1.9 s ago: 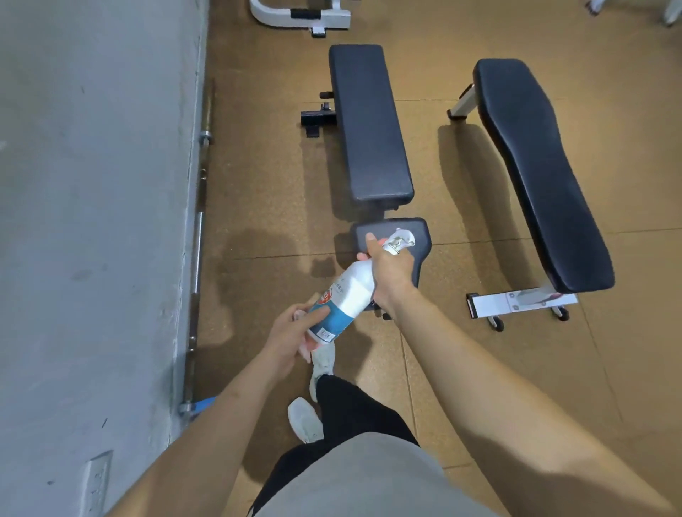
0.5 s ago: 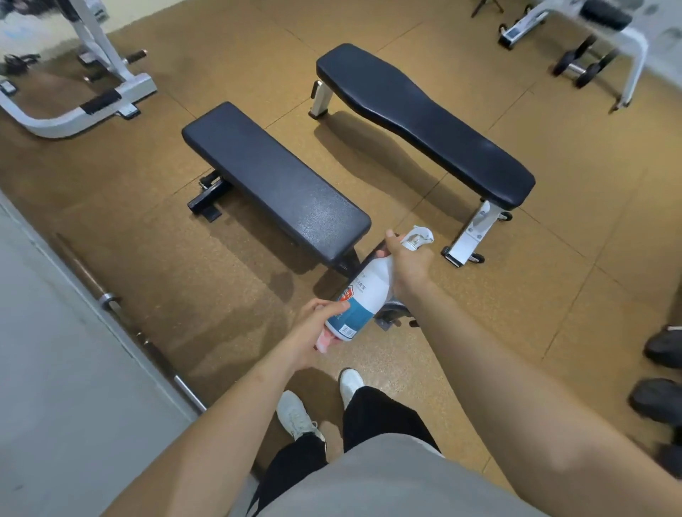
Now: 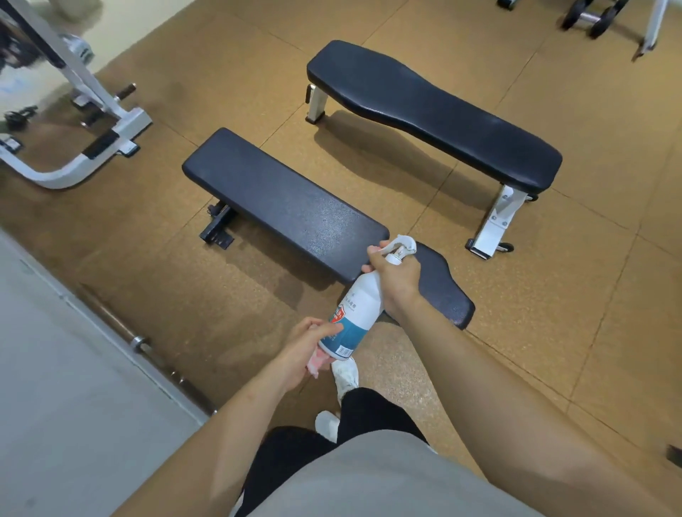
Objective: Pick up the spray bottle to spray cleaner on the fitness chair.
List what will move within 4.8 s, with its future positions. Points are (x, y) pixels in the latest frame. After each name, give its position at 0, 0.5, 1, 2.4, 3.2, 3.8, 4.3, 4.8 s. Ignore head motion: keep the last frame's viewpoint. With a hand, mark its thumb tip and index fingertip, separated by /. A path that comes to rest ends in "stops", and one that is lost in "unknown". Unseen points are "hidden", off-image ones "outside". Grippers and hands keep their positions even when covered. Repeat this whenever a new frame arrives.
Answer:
white spray bottle with teal label: (361, 303) (323, 285) (331, 309) (212, 222) (187, 166) (125, 123) (71, 92) (106, 68)
pink cloth: (318, 361) (267, 331) (261, 320) (152, 226) (128, 173) (71, 130) (14, 97) (53, 63)
left hand: (343, 328)/(332, 327) (296, 309)/(293, 303) (298, 312)/(298, 304) (178, 218)/(190, 222) (153, 164)/(164, 173) (89, 117)/(114, 138) (38, 91)/(45, 97) (69, 52)/(91, 75)
right hand: (370, 251)/(378, 250) (346, 234)/(353, 240) (378, 276)/(382, 288) (251, 197)/(261, 208) (218, 145)/(228, 151) (160, 98)/(162, 107) (108, 71)/(115, 78) (146, 55)/(141, 63)

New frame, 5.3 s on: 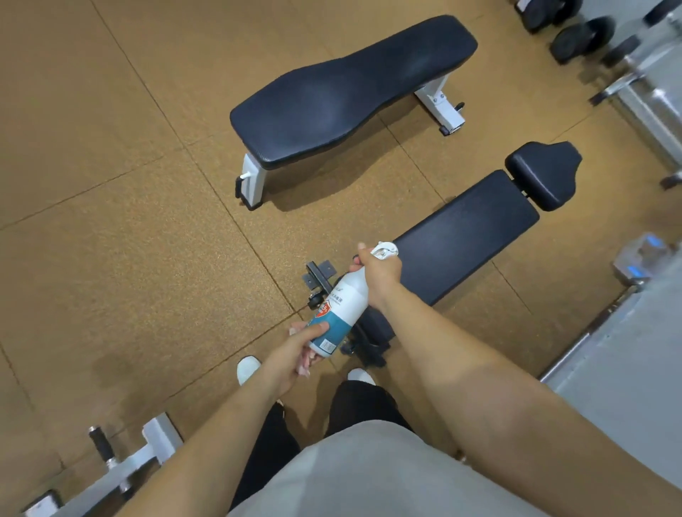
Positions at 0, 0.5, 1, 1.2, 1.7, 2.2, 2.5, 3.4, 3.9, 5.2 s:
white spray bottle with teal label: (347, 302) (277, 192) (249, 109) (244, 102) (223, 74) (225, 47) (244, 29) outside outside outside
pink cloth: (305, 361) (233, 250) (205, 154) (199, 144) (172, 109) (186, 94) (214, 80) outside outside outside
left hand: (329, 330)/(320, 331) (257, 218)/(253, 227) (227, 128)/(219, 139) (221, 114)/(215, 134) (196, 75)/(206, 110) (206, 60)/(219, 87) (226, 50)/(241, 66) outside outside outside
right hand: (356, 248)/(361, 257) (287, 137)/(294, 145) (260, 63)/(269, 70) (256, 57)/(261, 61) (243, 33)/(250, 38) outside outside outside outside outside

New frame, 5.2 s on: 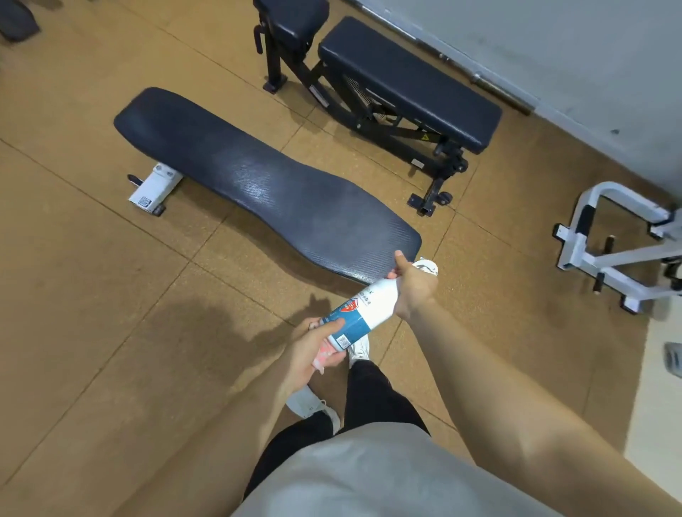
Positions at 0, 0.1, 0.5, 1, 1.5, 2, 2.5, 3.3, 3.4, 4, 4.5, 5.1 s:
white spray bottle with teal label: (373, 305) (373, 304) (326, 274) (194, 179) (141, 134) (51, 115) (23, 84) outside outside outside outside outside
pink cloth: (324, 355) (320, 353) (276, 326) (157, 238) (113, 196) (16, 176) outside outside outside outside outside outside
left hand: (345, 326)/(335, 325) (342, 324)/(334, 323) (296, 295)/(291, 295) (168, 199)/(181, 216) (117, 161)/(135, 176) (21, 142)/(51, 159) outside/(7, 115) outside outside outside outside outside
right hand: (389, 254)/(395, 266) (388, 257)/(396, 267) (341, 225)/(350, 235) (194, 127)/(209, 134) (136, 78)/(148, 87) (50, 60)/(61, 68) (36, 34)/(51, 49) (14, 26)/(20, 50) outside/(12, 46) (29, 7)/(11, 9) outside outside

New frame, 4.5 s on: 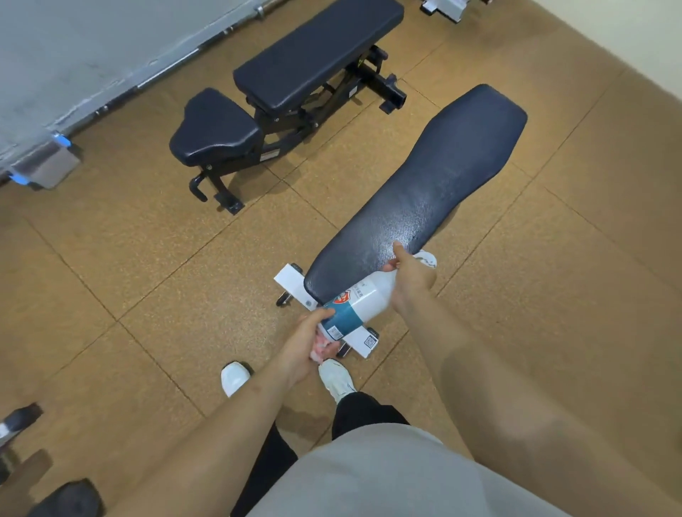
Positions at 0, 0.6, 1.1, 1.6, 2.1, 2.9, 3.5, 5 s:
white spray bottle with teal label: (368, 297) (276, 273) (169, 183) (121, 119) outside outside outside (5, 126)
pink cloth: (322, 346) (209, 311) (125, 231) (73, 158) outside outside outside outside
left hand: (335, 314)/(334, 317) (229, 276)/(240, 284) (134, 200)/(149, 208) (81, 129)/(97, 140) outside outside outside outside
right hand: (391, 246)/(395, 259) (304, 223)/(313, 235) (181, 120)/(190, 133) (131, 61)/(136, 74) outside outside outside (7, 131)/(8, 135)

